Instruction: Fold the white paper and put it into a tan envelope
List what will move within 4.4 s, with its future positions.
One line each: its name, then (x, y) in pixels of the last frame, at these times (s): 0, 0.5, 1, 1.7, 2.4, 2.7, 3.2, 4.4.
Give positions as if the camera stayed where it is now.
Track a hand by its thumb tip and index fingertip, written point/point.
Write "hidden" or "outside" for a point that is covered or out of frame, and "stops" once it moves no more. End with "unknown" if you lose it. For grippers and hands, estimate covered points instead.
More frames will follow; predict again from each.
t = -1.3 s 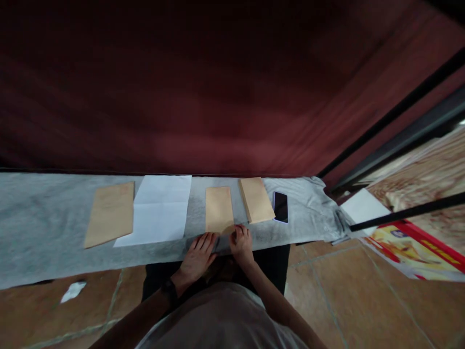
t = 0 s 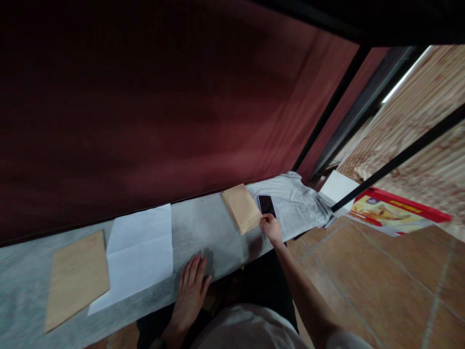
white paper sheet: (138, 253) (137, 251) (149, 252) (187, 251) (189, 249) (189, 246) (190, 249) (180, 226)
left hand: (206, 277)/(205, 258) (171, 275)/(161, 264) (173, 281)/(183, 261) (211, 273)/(212, 258) (165, 273)/(157, 259) (189, 251)/(187, 236) (173, 241)/(167, 230) (153, 226)/(157, 226)
right hand: (263, 218)/(261, 217) (239, 239)/(233, 233) (231, 250)/(224, 244) (211, 253)/(204, 244) (214, 253)/(212, 238) (197, 245)/(194, 233) (197, 229)/(196, 218) (208, 207)/(205, 208)

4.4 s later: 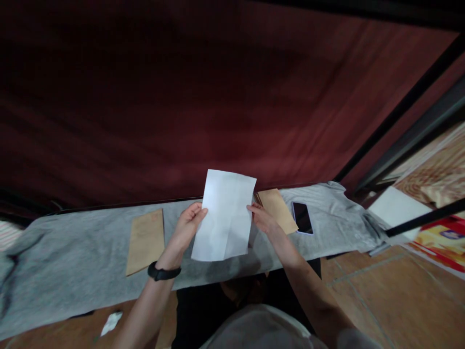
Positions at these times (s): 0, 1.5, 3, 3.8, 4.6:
white paper sheet: (225, 215) (232, 227) stops
left hand: (209, 211)/(210, 211) (213, 238)/(212, 236) (225, 235)/(219, 222) (235, 235)/(233, 222) (232, 237)/(231, 223)
right hand: (249, 203)/(244, 204) (254, 234)/(253, 235) (240, 233)/(241, 221) (245, 232)/(248, 220) (233, 228)/(232, 218)

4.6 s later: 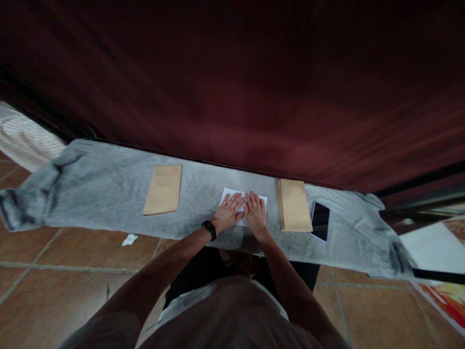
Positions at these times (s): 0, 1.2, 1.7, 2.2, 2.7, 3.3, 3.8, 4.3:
white paper sheet: (243, 207) (241, 208) (245, 208) (241, 212) (241, 205) (250, 197) (241, 215) (239, 213)
left hand: (242, 214)/(245, 200) (229, 219)/(228, 206) (232, 201)/(234, 191) (228, 200)/(228, 200) (226, 205)/(223, 203) (225, 200)/(225, 195) (222, 208)/(225, 194) (247, 222)/(251, 211)
right hand: (245, 206)/(246, 196) (256, 209)/(261, 198) (238, 234)/(239, 220) (239, 236)/(240, 222) (248, 232)/(241, 216) (263, 213)/(257, 213) (248, 229)/(240, 229) (240, 231)/(240, 219)

